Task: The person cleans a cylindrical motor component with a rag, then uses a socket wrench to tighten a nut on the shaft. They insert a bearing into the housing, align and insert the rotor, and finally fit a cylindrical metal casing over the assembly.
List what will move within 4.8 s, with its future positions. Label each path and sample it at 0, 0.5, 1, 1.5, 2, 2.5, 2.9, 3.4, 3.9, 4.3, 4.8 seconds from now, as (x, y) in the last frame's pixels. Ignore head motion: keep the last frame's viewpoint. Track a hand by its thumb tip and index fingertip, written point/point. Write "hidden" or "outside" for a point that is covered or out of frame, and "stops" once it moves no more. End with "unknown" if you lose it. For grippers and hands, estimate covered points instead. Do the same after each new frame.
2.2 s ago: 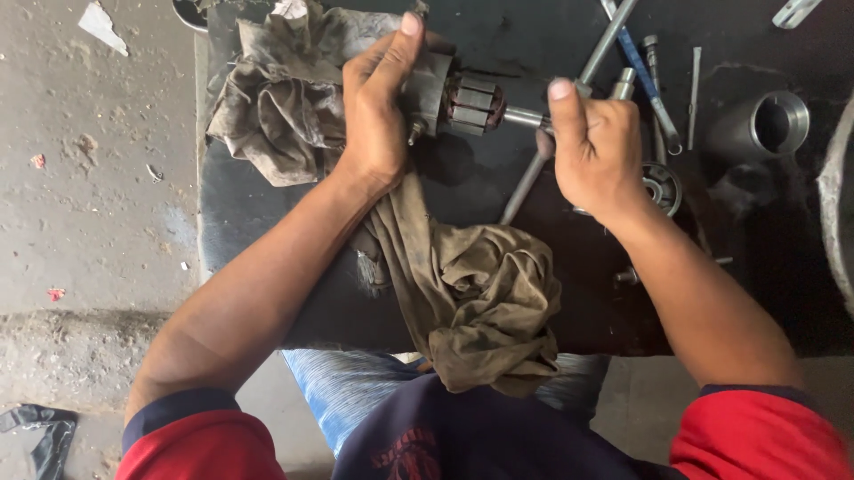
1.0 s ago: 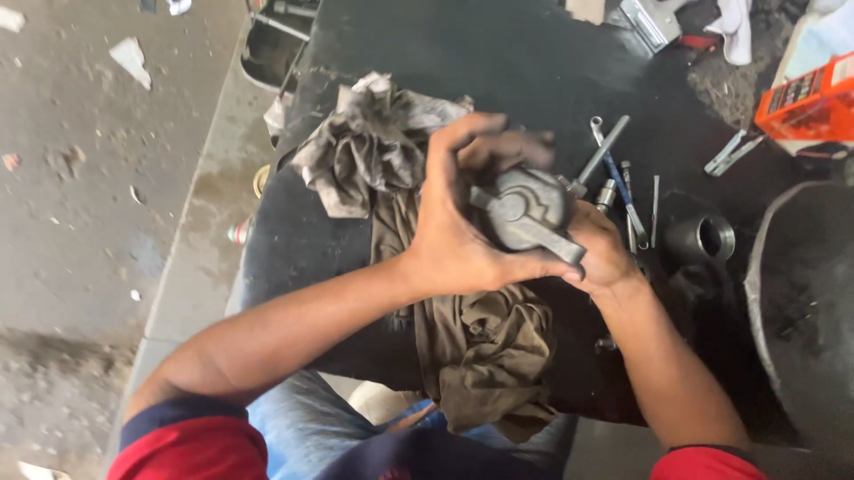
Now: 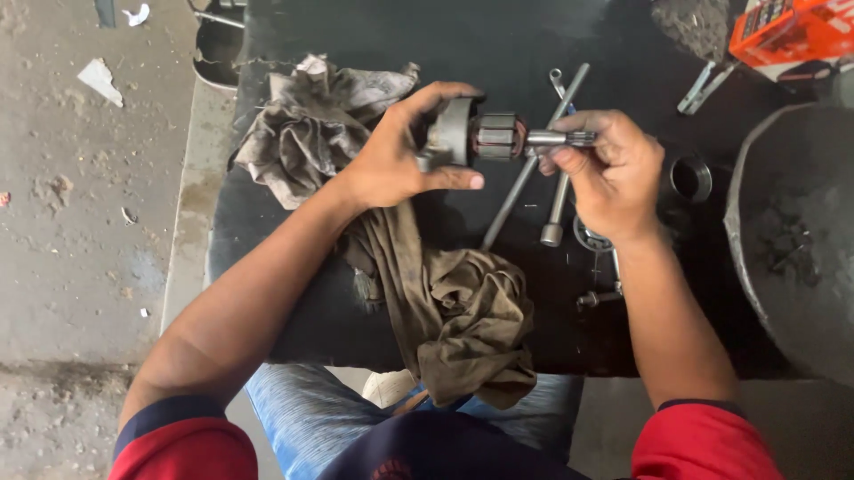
motor rotor with end housing: (486, 135) (466, 137) (458, 169) (455, 160) (462, 163) (465, 157) (435, 148) (420, 152) (448, 192) (486, 180) (505, 191)
left hand: (481, 190)/(481, 97) (459, 174)/(462, 107) (433, 105)/(472, 144) (428, 108)/(463, 155) (432, 109)/(466, 159) (427, 119)/(460, 135) (406, 107)/(447, 140) (395, 106)/(459, 143) (441, 133)/(490, 200) (455, 154)/(507, 199) (445, 143)/(520, 197)
right hand: (560, 142)/(562, 123) (548, 154)/(559, 130) (512, 198)/(556, 199) (518, 181)/(522, 161) (537, 162)/(572, 189) (532, 162)/(539, 155) (535, 179)/(550, 137) (514, 178)/(525, 171) (505, 205)/(518, 183) (536, 186)/(548, 125) (538, 189)/(526, 163)

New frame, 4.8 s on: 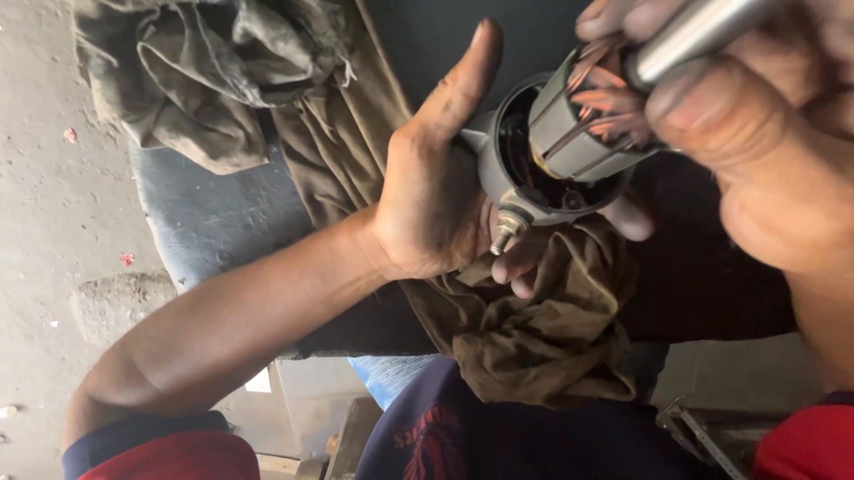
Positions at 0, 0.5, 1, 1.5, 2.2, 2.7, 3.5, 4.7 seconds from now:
motor rotor with end housing: (584, 123) (557, 164) (574, 152) (568, 173) (520, 251) (530, 233) (532, 223) (541, 176)
left hand: (453, 33)/(621, 125) (491, 75)/(579, 170) (493, 88)/(577, 202) (489, 96)/(572, 185) (507, 126)/(575, 185) (503, 99)/(568, 146) (486, 93)/(566, 120) (466, 90)/(564, 147)
right hand: (665, 117)/(637, 48) (641, 184)/(616, 137) (653, 132)/(635, 74) (632, 178)/(609, 118) (554, 353)/(544, 278) (585, 267)/(564, 193) (642, 214)/(561, 187) (574, 189)/(643, 121)

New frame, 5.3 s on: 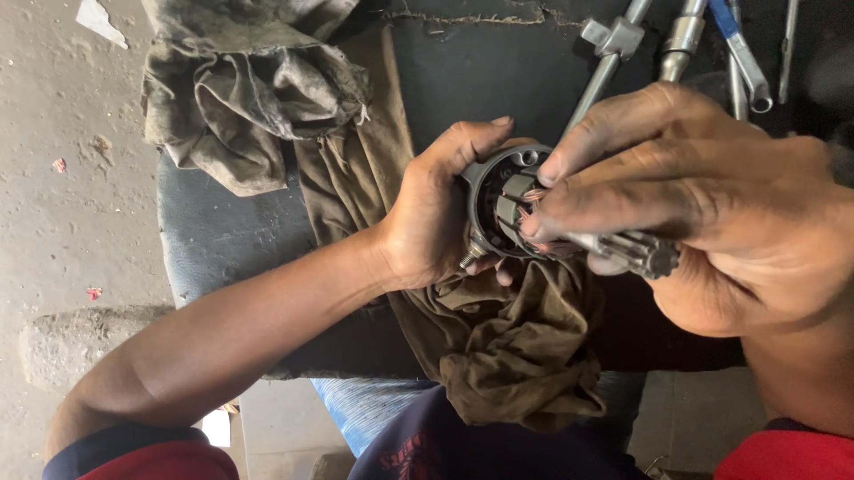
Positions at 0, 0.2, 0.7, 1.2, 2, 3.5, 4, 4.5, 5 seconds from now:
motor rotor with end housing: (527, 208) (532, 223) (538, 138) (511, 87) (503, 90) (482, 107) (432, 93) (428, 120) (471, 216)
left hand: (487, 122)/(550, 166) (498, 128)/(555, 179) (468, 88)/(532, 103) (427, 29)/(491, 38) (403, 9)/(497, 31) (391, 2)/(493, 41) outside/(490, 58) outside/(513, 82) (411, 115)/(537, 123)
right hand: (596, 280)/(568, 240) (613, 291)/(592, 241) (618, 183)/(633, 162) (622, 108)/(668, 90) (594, 113)/(643, 99) (552, 176)/(561, 103) (512, 269)/(504, 196) (487, 286)/(514, 270) (488, 280)/(513, 269)

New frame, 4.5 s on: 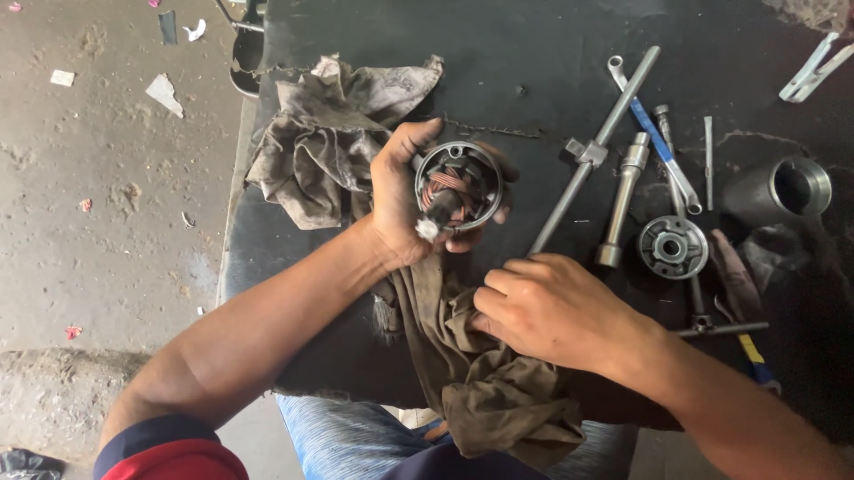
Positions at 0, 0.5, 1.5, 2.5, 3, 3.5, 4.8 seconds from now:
motor rotor with end housing: (455, 189) (482, 254) (475, 260) (467, 194) (396, 141) (447, 127) (514, 119)
left hand: (435, 111)/(515, 173) (454, 180)/(529, 199) (453, 189)/(529, 204) (427, 151)/(471, 142) (358, 103)/(411, 129) (391, 104)/(441, 95) (463, 83)/(516, 103)
right hand: (480, 325)/(503, 313) (481, 319)/(502, 312) (494, 318)/(504, 322) (511, 260)/(523, 241) (435, 422)/(441, 418) outside/(535, 476) outside

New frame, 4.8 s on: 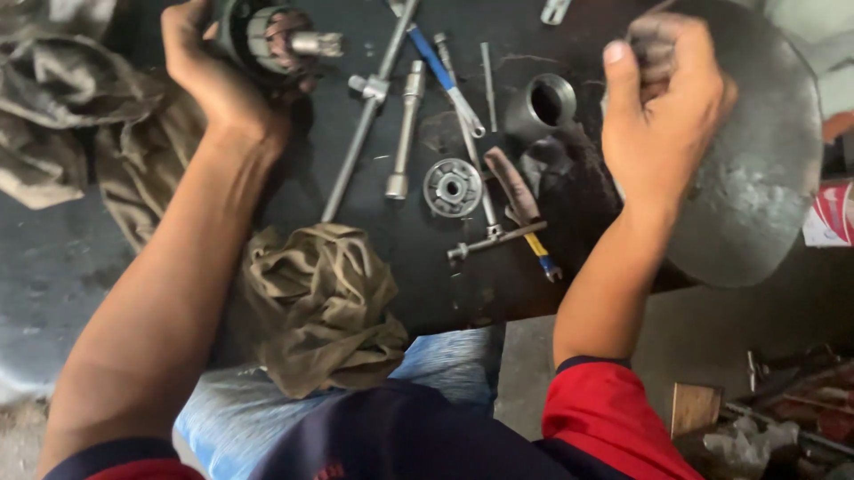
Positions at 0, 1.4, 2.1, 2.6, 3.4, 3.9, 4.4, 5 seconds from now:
motor rotor with end housing: (271, 37) (308, 47) (298, 55) (311, 62) (317, 69) (307, 68) (304, 71) (317, 72)
cylindrical metal casing: (543, 107) (581, 113) (551, 101) (552, 89) (509, 70) (480, 130) (496, 127) (463, 148)
left hand: (194, 1)/(266, 20) outside/(297, 0) (224, 9)/(298, 18) (230, 18)/(298, 20) (237, 25)/(299, 23) (230, 24)/(295, 23) (227, 26)/(291, 26) (241, 27)/(299, 25)
right hand: (587, 58)/(613, 41) (632, 44)/(548, 80) (612, 41)/(528, 50) (619, 34)/(533, 50) (533, 87)/(521, 51) (444, 150)/(513, 89) (440, 146)/(547, 79) (426, 171)/(504, 93)

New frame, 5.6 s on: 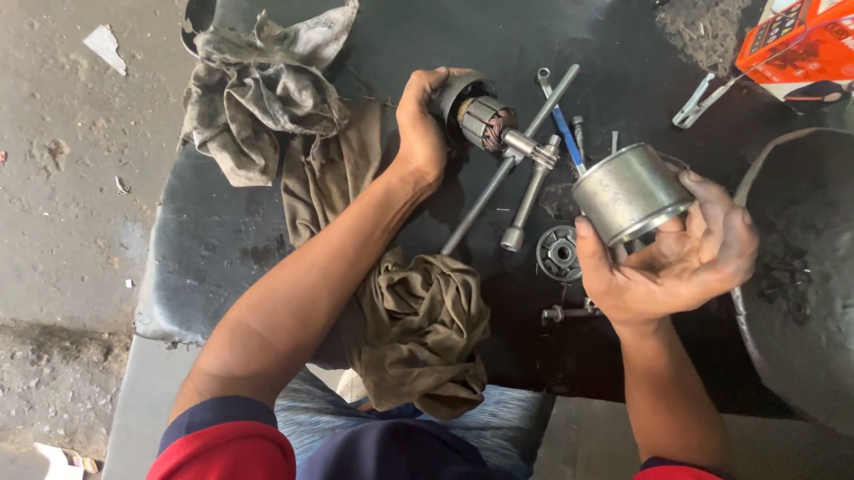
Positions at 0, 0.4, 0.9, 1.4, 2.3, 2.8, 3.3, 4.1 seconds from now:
motor rotor with end housing: (482, 119) (469, 109) (471, 90) (470, 102) (489, 120) (514, 151) (524, 158) (528, 165)
cylindrical metal casing: (631, 195) (610, 196) (591, 200) (574, 206) (660, 206) (629, 221) (601, 221) (625, 211)
left hand: (435, 68)/(482, 80) (431, 68)/(486, 91) (429, 67)/(492, 91) (431, 65)/(496, 94) (455, 71)/(505, 105) (482, 92)/(511, 129) (489, 105)/(509, 120) (499, 127)/(511, 127)
right hand: (583, 224)/(740, 219) (575, 224)/(703, 186) (560, 231)/(664, 190) (542, 235)/(668, 185) (688, 244)/(660, 171) (573, 237)/(650, 187) (553, 236)/(617, 184) (592, 231)/(622, 178)

